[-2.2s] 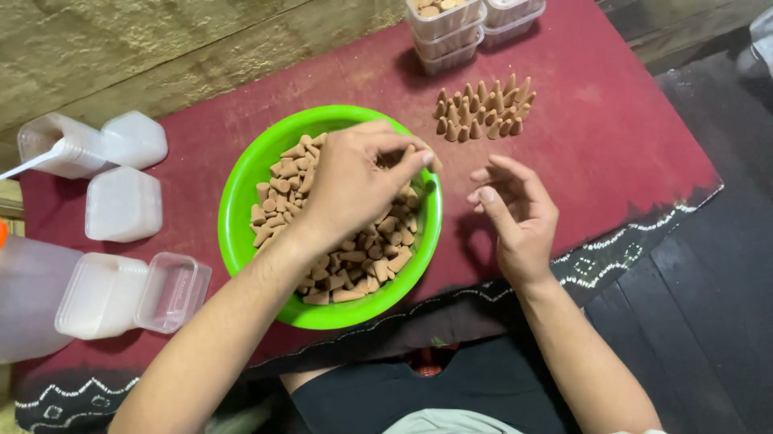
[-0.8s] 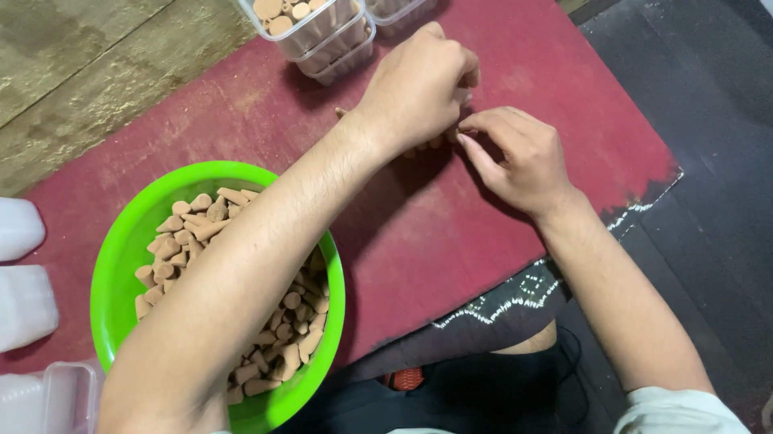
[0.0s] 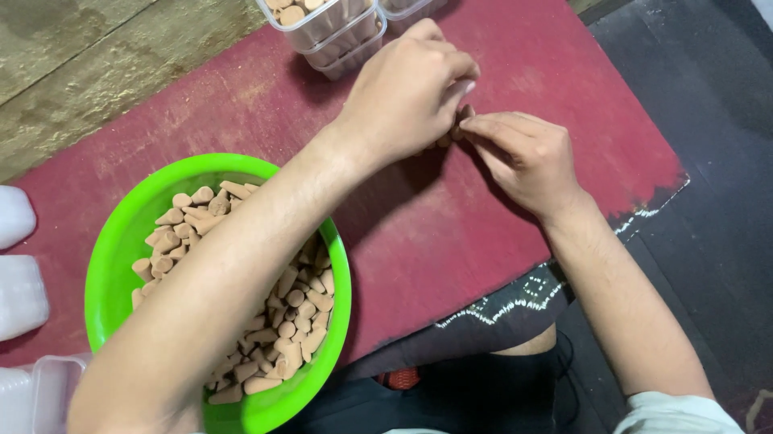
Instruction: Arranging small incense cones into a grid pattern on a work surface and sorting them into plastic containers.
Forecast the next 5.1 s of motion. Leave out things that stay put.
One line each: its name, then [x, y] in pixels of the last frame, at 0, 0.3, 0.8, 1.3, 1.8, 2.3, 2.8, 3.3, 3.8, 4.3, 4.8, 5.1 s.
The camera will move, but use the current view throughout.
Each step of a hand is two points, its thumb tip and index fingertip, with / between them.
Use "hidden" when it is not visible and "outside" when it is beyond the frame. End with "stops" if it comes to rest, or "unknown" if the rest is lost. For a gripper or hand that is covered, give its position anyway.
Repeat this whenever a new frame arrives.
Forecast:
green plastic bowl of incense cones: [219, 295] [219, 295] [250, 275] [234, 288] [226, 290] [223, 293] [214, 296] [220, 292] [232, 284] [236, 282] [243, 276] [247, 274]
left hand: [463, 87]/[464, 89] [318, 147]/[317, 133] [133, 231]/[128, 205] [43, 233]/[105, 188] [50, 238]/[89, 192] [49, 242]/[89, 189] [42, 245]/[83, 191] [49, 243]/[84, 194] [56, 238]/[96, 189] [59, 236]/[95, 189] [63, 231]/[99, 187] [66, 229]/[102, 187]
right hand: [463, 134]/[463, 126] [476, 125]/[474, 118] [478, 133]/[463, 132] [248, 217]/[218, 195] [281, 186]/[241, 177] [185, 229]/[168, 223] [178, 211]/[157, 206] [207, 284]/[194, 272] [245, 281]/[235, 273] [237, 298]/[223, 285] [248, 263]/[230, 263] [221, 254]/[213, 238]

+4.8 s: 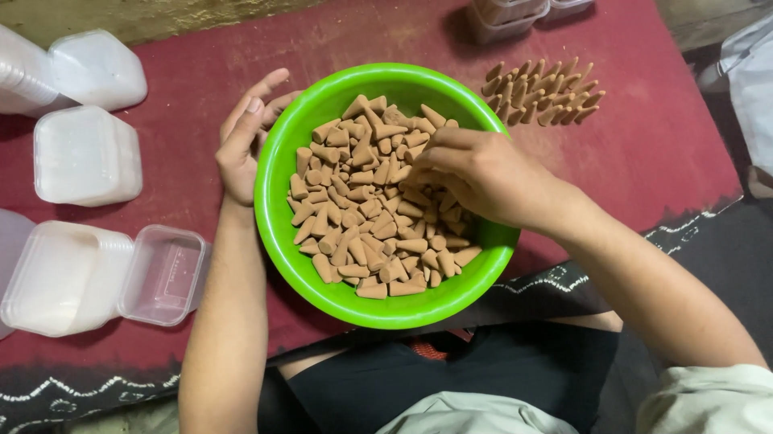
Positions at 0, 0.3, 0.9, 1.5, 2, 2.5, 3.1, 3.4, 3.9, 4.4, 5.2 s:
green plastic bowl of incense cones: [388, 195] [389, 196] [389, 195] [387, 195] [390, 196] [391, 196] [379, 202] stops
right hand: [429, 176]/[414, 171] [451, 150]/[449, 133] [422, 195]/[420, 188] [394, 198]/[421, 183] [428, 188]/[417, 179] [414, 203]/[393, 204] [397, 184]/[407, 188] [415, 185]/[416, 183] [568, 144]/[565, 132] [560, 138]/[553, 129] [572, 130]/[583, 114]

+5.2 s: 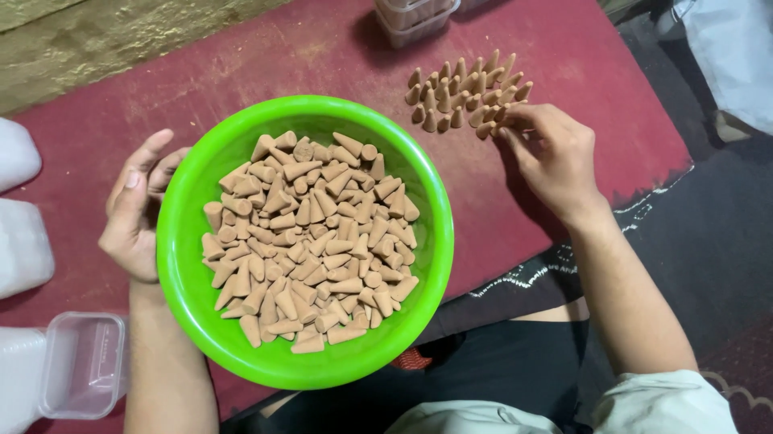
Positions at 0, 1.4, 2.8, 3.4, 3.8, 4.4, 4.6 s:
small brown incense cone: [486, 129] [386, 196] hidden hidden hidden hidden hidden
small brown incense cone: hidden [252, 285] [406, 117] [453, 137] [454, 136] [446, 137] hidden
right hand: [498, 129]/[504, 113] [275, 277]/[256, 276] [423, 132]/[422, 110] [464, 139]/[452, 138] [481, 135]/[454, 134] [462, 140]/[454, 135] [417, 169]/[414, 164]

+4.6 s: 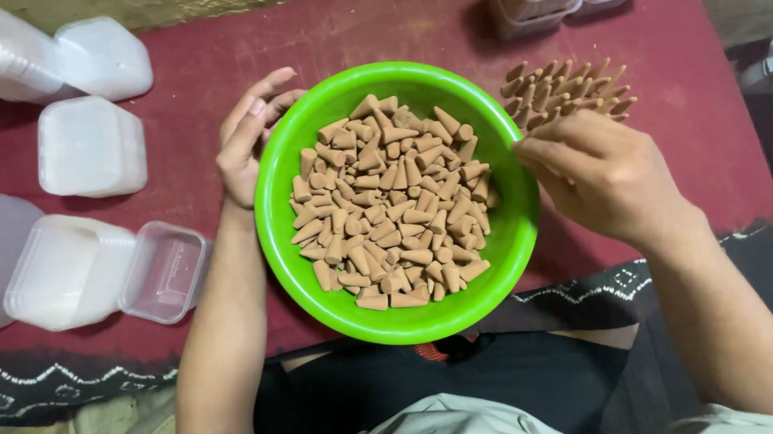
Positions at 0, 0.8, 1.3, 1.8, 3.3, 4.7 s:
green plastic bowl of incense cones: [397, 203] [418, 198] [420, 197] [422, 197] [418, 198] [275, 203]
left hand: [260, 103]/[288, 75] [263, 105]/[290, 74] [261, 106]/[289, 74] [263, 107]/[290, 74] [265, 111]/[288, 75] [730, 226]/[721, 179]
right hand: [520, 158]/[521, 152] [404, 155]/[396, 136] [396, 125]/[403, 117] [379, 123]/[383, 118] [401, 127]/[389, 118] [703, 212]/[709, 198]

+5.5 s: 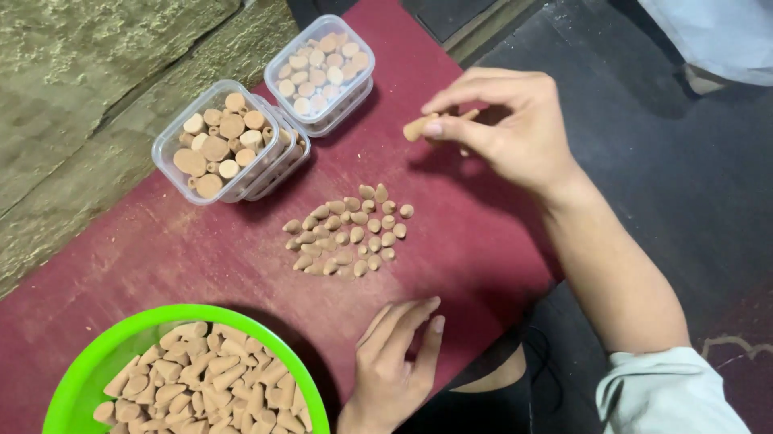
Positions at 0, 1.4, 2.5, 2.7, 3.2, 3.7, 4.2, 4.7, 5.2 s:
small brown incense cone: [418, 128] [394, 144] [392, 165] [390, 171] [390, 177] stops
small brown incense cone: hidden hidden hidden hidden hidden [407, 169] [410, 173] [405, 186] [405, 186]
small brown incense cone: hidden hidden hidden hidden hidden hidden [417, 150] [417, 156] [399, 158]
left hand: [436, 318]/[437, 303] [360, 301]/[348, 293] stops
right hand: [421, 126]/[425, 111] [388, 139]/[383, 134] [386, 156]/[380, 153] [384, 161]/[376, 156] [385, 177]/[381, 170] [389, 181]/[380, 164] [411, 176]/[394, 162] [423, 183]/[396, 161] [409, 165]/[402, 149]

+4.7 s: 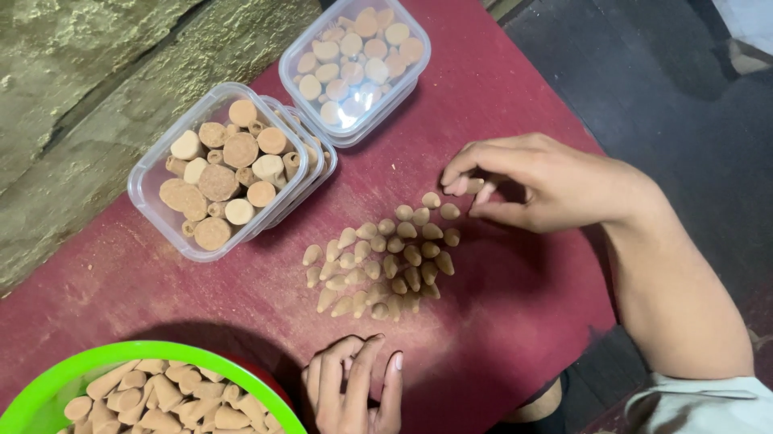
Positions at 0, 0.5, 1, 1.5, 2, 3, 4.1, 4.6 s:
small brown incense cone: [475, 186] [458, 193] [453, 201] stops
small brown incense cone: hidden hidden hidden hidden hidden hidden [455, 369] [499, 314]
small brown incense cone: hidden hidden hidden hidden hidden hidden [431, 431] [457, 347]
left hand: [396, 351]/[384, 340] [395, 355]/[383, 342] [395, 359]/[383, 348] [399, 389]/[383, 380] outside [176, 417]/[184, 399] [431, 421]/[431, 406] [470, 342]/[471, 335]
right hand: [474, 213]/[444, 187] [464, 197]/[457, 176] [460, 207]/[435, 171] [471, 192]/[447, 148] [447, 367]/[435, 355] [266, 400]/[239, 403] [453, 365]/[463, 354] [496, 312]/[500, 315]

